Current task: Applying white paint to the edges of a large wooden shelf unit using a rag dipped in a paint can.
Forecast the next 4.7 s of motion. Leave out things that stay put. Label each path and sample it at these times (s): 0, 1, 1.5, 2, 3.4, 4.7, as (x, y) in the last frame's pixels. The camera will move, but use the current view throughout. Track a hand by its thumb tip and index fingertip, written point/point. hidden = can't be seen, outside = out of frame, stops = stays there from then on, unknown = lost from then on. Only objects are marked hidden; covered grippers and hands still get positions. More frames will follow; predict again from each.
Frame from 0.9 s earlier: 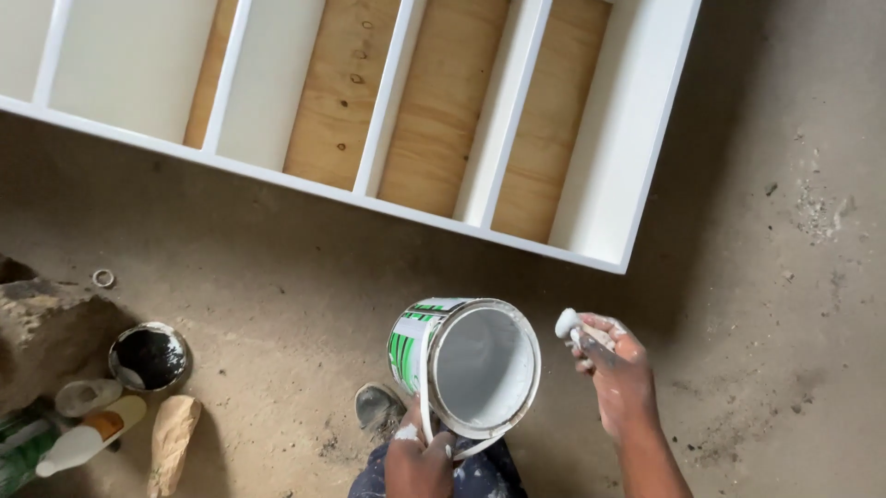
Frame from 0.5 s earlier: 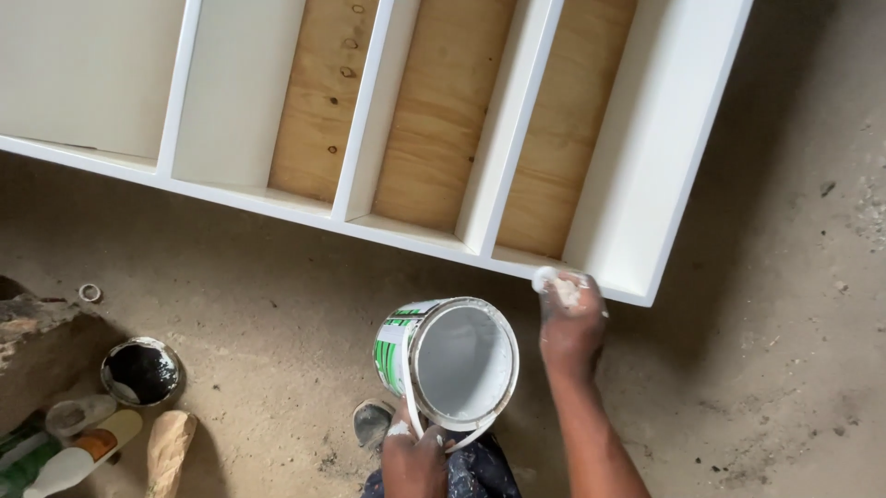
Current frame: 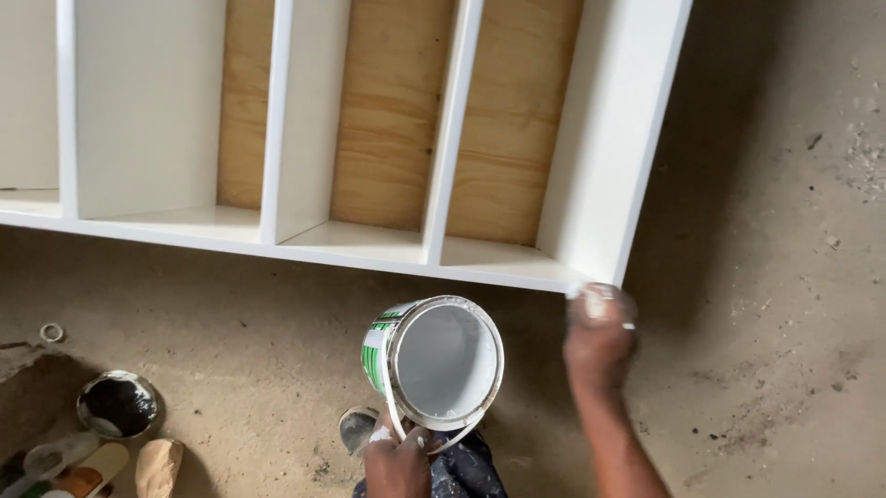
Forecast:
green and white paint can: (436, 362) (364, 358) (232, 357) (180, 343) (437, 367) (83, 351)
paint-soaked rag: (588, 297) (468, 280) (259, 258) (225, 250) (563, 297) (50, 212)
left hand: (422, 432)/(409, 394) (346, 430)/(345, 399) (214, 430)/(214, 395) (162, 420)/(166, 388) (415, 436)/(401, 404) (84, 423)/(96, 406)
right hand: (583, 298)/(596, 290) (463, 281)/(469, 278) (255, 256)/(260, 251) (220, 251)/(229, 241) (561, 299)/(565, 288) (41, 213)/(59, 212)

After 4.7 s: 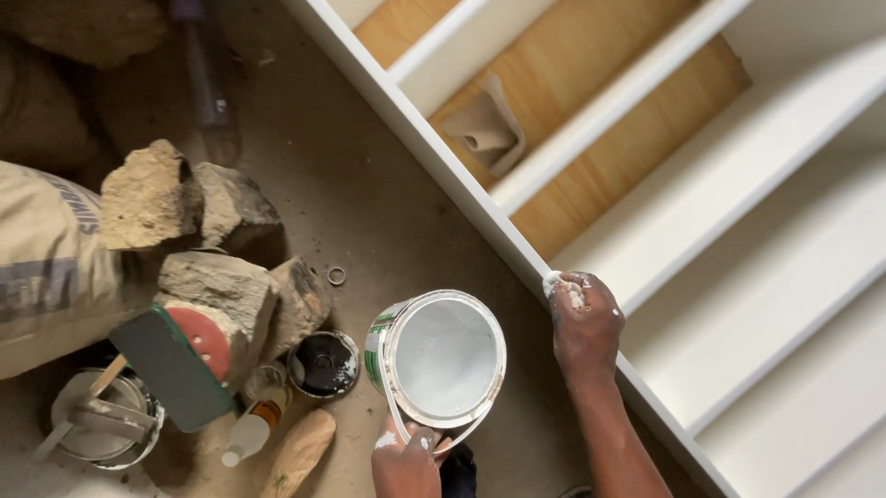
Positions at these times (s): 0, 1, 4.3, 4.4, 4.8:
green and white paint can: (439, 358) (370, 217) hidden hidden outside
paint-soaked rag: (563, 288) (385, 78) hidden hidden hidden
left hand: (430, 432)/(417, 407) (381, 281)/(356, 269) unknown
right hand: (566, 290)/(560, 286) (380, 74)/(384, 80) unknown

